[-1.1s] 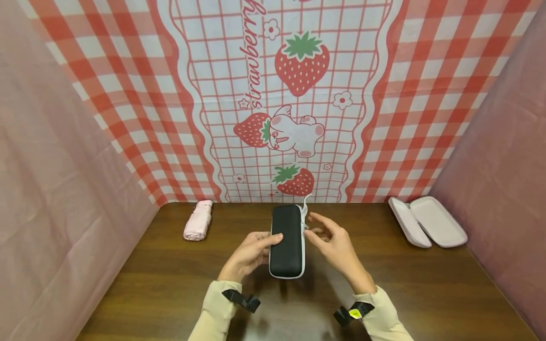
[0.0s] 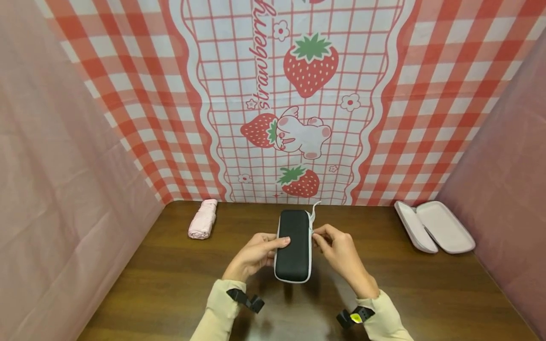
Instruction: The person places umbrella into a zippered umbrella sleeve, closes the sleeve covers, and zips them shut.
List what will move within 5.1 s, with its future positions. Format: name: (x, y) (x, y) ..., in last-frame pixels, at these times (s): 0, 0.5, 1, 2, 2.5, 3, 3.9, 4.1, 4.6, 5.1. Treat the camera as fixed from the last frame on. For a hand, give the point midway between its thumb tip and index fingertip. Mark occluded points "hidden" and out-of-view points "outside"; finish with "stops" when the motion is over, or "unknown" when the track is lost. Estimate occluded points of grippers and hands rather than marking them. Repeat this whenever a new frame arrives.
black zippered umbrella case: (293, 245) (295, 246) (291, 243) (292, 246) (291, 244) (287, 237) (278, 227) stops
left hand: (296, 241) (296, 240) (292, 238) (294, 242) (293, 239) (287, 233) (279, 223) stops
right hand: (318, 234) (319, 236) (312, 239) (317, 242) (314, 243) (311, 246) (308, 253) (307, 255) (314, 242) (316, 240)

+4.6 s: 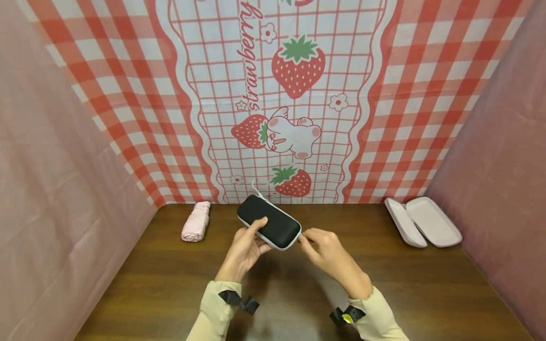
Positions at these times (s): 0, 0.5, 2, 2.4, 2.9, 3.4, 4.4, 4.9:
black zippered umbrella case: (269, 223) (270, 226) (272, 226) (271, 226) (272, 225) (274, 224) (287, 231) (291, 254)
left hand: (273, 218) (271, 222) (267, 219) (266, 219) (266, 220) (269, 219) (272, 235) (284, 251)
right hand: (306, 240) (308, 238) (307, 239) (304, 244) (302, 246) (300, 247) (323, 225) (321, 231)

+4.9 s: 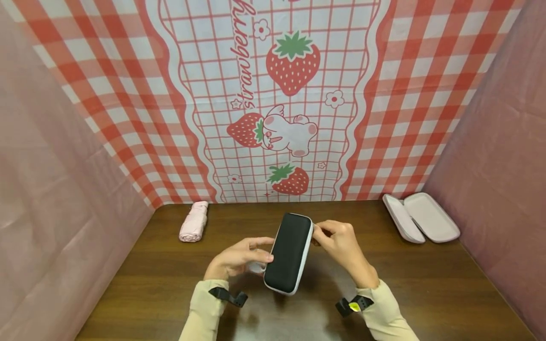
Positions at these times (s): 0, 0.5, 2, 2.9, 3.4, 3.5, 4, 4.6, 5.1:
black zippered umbrella case: (288, 253) (290, 262) (297, 264) (287, 262) (285, 262) (285, 262) (283, 260) (279, 257) (277, 259)
left hand: (281, 250) (293, 243) (295, 247) (291, 242) (288, 240) (287, 239) (286, 239) (282, 236) (281, 235)
right hand: (319, 229) (310, 234) (312, 230) (308, 232) (307, 234) (307, 235) (306, 237) (303, 240) (302, 240)

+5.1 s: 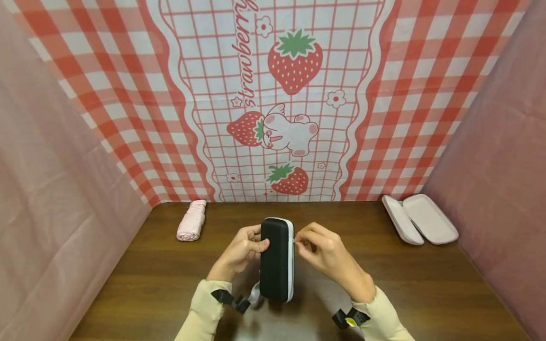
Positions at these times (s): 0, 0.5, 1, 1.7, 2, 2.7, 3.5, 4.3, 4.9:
black zippered umbrella case: (276, 260) (275, 260) (272, 257) (270, 254) (268, 255) (265, 253) (266, 250) (265, 248) (263, 246)
left hand: (280, 236) (278, 236) (274, 233) (271, 231) (270, 232) (267, 230) (268, 227) (264, 225) (262, 225)
right hand: (302, 240) (300, 243) (296, 249) (293, 253) (292, 257) (289, 264) (291, 261) (290, 264) (289, 266)

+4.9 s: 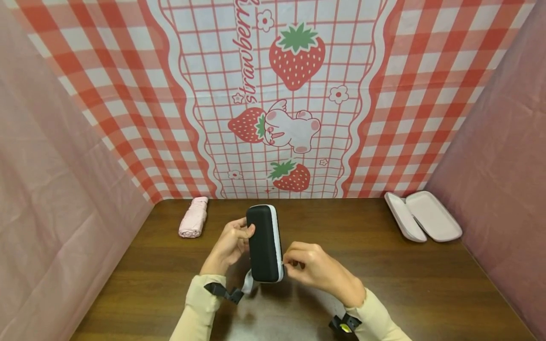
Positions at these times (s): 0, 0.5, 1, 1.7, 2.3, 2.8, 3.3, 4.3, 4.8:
black zippered umbrella case: (264, 243) (263, 242) (260, 236) (259, 234) (261, 231) (269, 229) (277, 230) (279, 252) (279, 255)
left hand: (263, 222) (262, 221) (257, 217) (256, 216) (256, 215) (261, 215) (264, 220) (294, 243) (293, 249)
right hand: (291, 264) (291, 266) (291, 268) (288, 268) (295, 260) (292, 249) (301, 240) (296, 251) (296, 249)

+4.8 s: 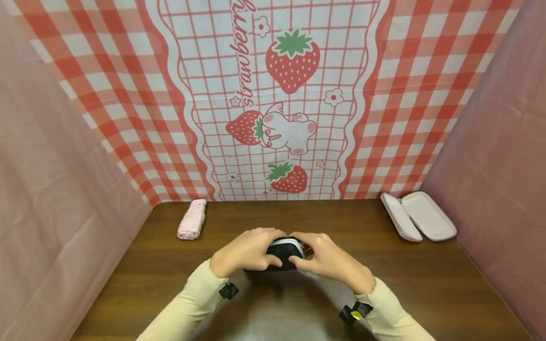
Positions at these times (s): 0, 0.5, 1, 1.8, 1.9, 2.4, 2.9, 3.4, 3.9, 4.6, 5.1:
black zippered umbrella case: (276, 255) (272, 257) (270, 260) (268, 262) (266, 263) (261, 265) (259, 265) (257, 262) (259, 260) stops
left hand: (290, 249) (284, 247) (282, 249) (280, 253) (279, 253) (275, 254) (273, 251) (269, 247) (268, 246) (271, 243) (274, 243)

